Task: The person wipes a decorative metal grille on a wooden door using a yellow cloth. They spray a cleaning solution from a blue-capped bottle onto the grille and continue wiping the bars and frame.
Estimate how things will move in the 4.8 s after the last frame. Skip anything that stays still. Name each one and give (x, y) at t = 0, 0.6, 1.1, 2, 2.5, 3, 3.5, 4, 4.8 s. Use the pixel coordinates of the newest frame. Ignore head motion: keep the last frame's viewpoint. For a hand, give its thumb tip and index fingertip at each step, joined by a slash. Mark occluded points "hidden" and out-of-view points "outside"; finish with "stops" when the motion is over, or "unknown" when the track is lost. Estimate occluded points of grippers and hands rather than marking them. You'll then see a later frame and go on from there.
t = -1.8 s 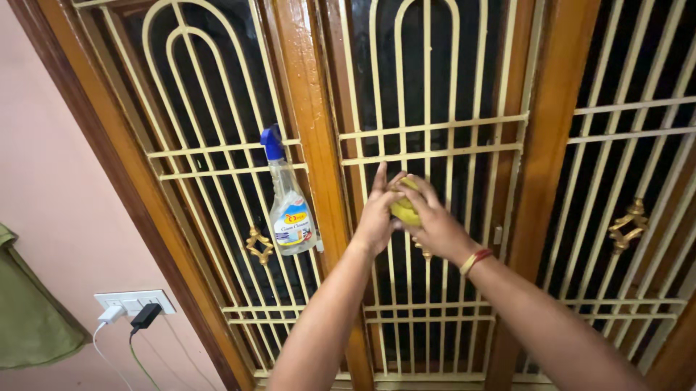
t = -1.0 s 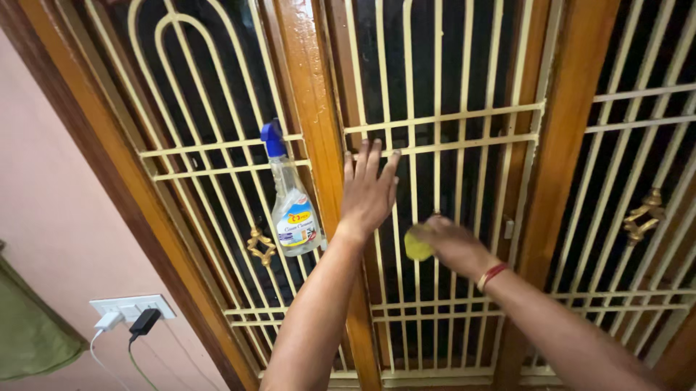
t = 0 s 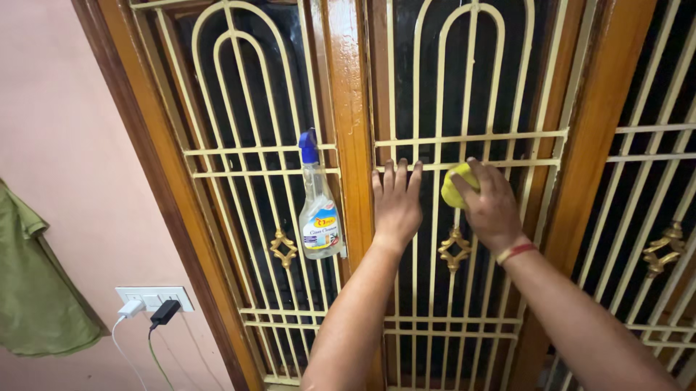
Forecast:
yellow cleaning cloth: (460, 185) (487, 179) (482, 232) (507, 188) (497, 227) (502, 233) (515, 217) (514, 196) (522, 199)
right hand: (459, 191)/(454, 177) (497, 190)/(477, 175) (484, 236)/(482, 215) (513, 196)/(494, 187) (512, 247)/(479, 231) (525, 241)/(491, 224) (515, 240)/(501, 224) (526, 208)/(506, 191) (512, 215)/(501, 194)

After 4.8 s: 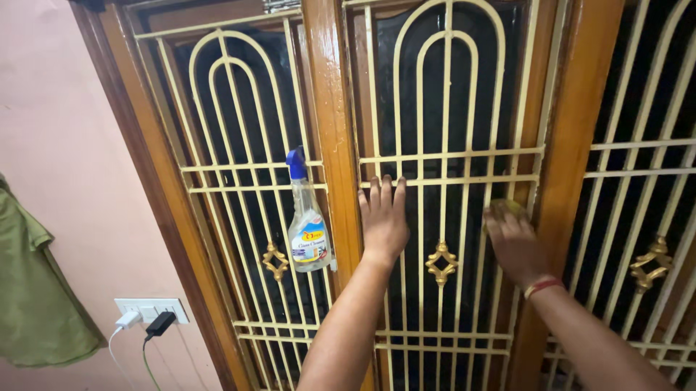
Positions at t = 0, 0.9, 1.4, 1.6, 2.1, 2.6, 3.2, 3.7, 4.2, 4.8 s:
yellow cleaning cloth: (506, 214) (498, 235) (486, 272) (496, 248) (472, 206) (478, 201) (471, 211) (464, 219) (449, 238) (441, 242)
right hand: (497, 229)/(486, 208) (494, 254)/(474, 231) (503, 289)/(480, 268) (496, 270)/(493, 239) (466, 223)/(456, 199) (474, 210)/(457, 188) (479, 296)/(449, 276) (467, 232)/(454, 222) (452, 255)/(439, 241) (429, 256)/(415, 240)

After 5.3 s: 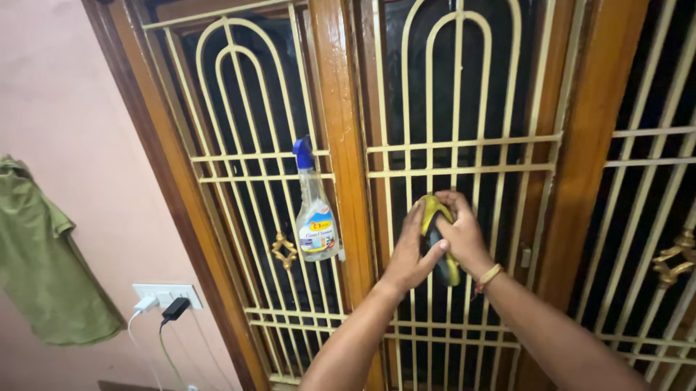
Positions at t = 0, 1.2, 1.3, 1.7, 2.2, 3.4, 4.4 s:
yellow cleaning cloth: (437, 230) (399, 223) (398, 219) (387, 224) (394, 238) hidden (392, 215)
left hand: (445, 243)/(422, 203) (391, 219)/(399, 191) (386, 212)/(394, 185) (382, 246)/(391, 221) (400, 256)/(402, 229) (395, 321)/(408, 303) (407, 221)/(415, 192)
right hand: (434, 216)/(433, 197) (452, 208)/(453, 173) (453, 206)/(454, 173) (455, 206)/(453, 172) (460, 205)/(455, 171) (460, 210)/(454, 174) (460, 212)/(452, 175)

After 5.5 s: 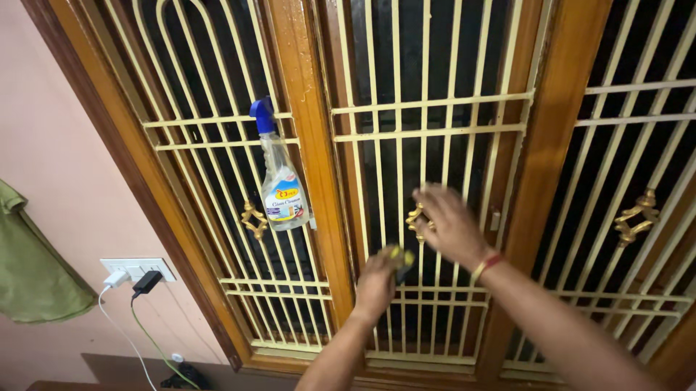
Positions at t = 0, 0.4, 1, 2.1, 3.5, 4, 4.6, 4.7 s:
yellow cleaning cloth: (398, 262) (409, 193) (410, 227) (435, 165) (457, 258) (480, 161) (472, 192) (473, 166)
left hand: (392, 270)/(402, 257) (392, 208)/(375, 170) (385, 210)/(393, 182) (392, 156)/(389, 125) (391, 155)/(385, 124) stops
right hand: (411, 223)/(412, 190) (405, 201)/(401, 179) (397, 250)/(388, 233) (432, 176)/(430, 142) (451, 264)/(442, 246) (457, 186)/(458, 156) (473, 182)/(470, 173) (477, 165)/(471, 152)

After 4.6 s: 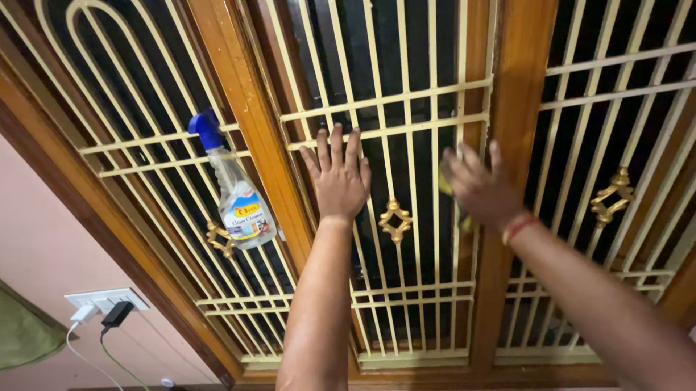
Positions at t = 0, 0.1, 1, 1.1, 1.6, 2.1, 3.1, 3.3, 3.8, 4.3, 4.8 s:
yellow cleaning cloth: (455, 187) (454, 160) (460, 169) (469, 161) (467, 270) (431, 179) (434, 207) (435, 238) (435, 273) (434, 208) (434, 182)
left hand: (364, 158)/(355, 128) (365, 158)/(354, 129) (389, 182)/(369, 149) (399, 203)/(379, 168) (402, 217)/(384, 186) (398, 220)/(382, 188) (385, 196)/(383, 171) stops
right hand: (454, 176)/(451, 168) (457, 159)/(450, 145) (455, 176)/(453, 169) (460, 169)/(461, 163) (454, 290)/(450, 277) (441, 162)/(445, 140) (431, 210)/(429, 186) (430, 251)/(434, 242) (435, 293)/(426, 276) (448, 183)/(448, 169) (401, 204)/(404, 175)

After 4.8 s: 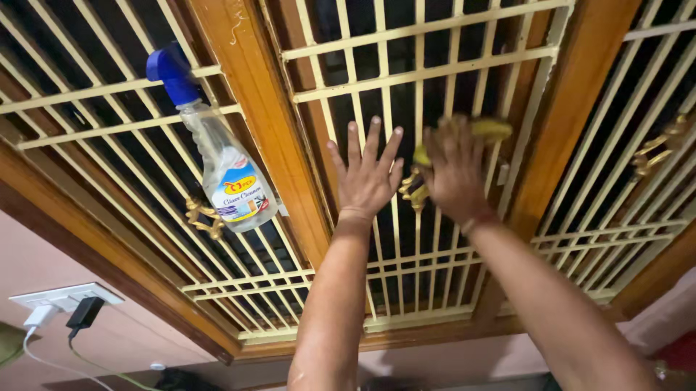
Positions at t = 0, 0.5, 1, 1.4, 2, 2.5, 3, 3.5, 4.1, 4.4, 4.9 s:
yellow cleaning cloth: (462, 139) (454, 88) (427, 197) (436, 131) (430, 167) (421, 206) (421, 121) (436, 193) (388, 182) (375, 125) (389, 240)
left hand: (400, 161)/(400, 130) (400, 160)/(397, 128) (399, 162)/(394, 128) (396, 162)/(392, 128) (398, 161)/(394, 128) (398, 159)/(393, 126) (390, 172)/(377, 135) (441, 254)/(426, 214) (387, 200)/(372, 169) (368, 132)/(370, 82) (379, 255)/(398, 226)
right hand: (419, 168)/(427, 132) (426, 116)/(434, 92) (425, 203)/(420, 184) (405, 144)/(407, 118) (432, 179)/(432, 162) (430, 222)/(416, 201) (423, 140)/(418, 114) (449, 210)/(430, 189) (461, 155)/(462, 118) (437, 118)/(455, 45) (424, 132)/(458, 67)

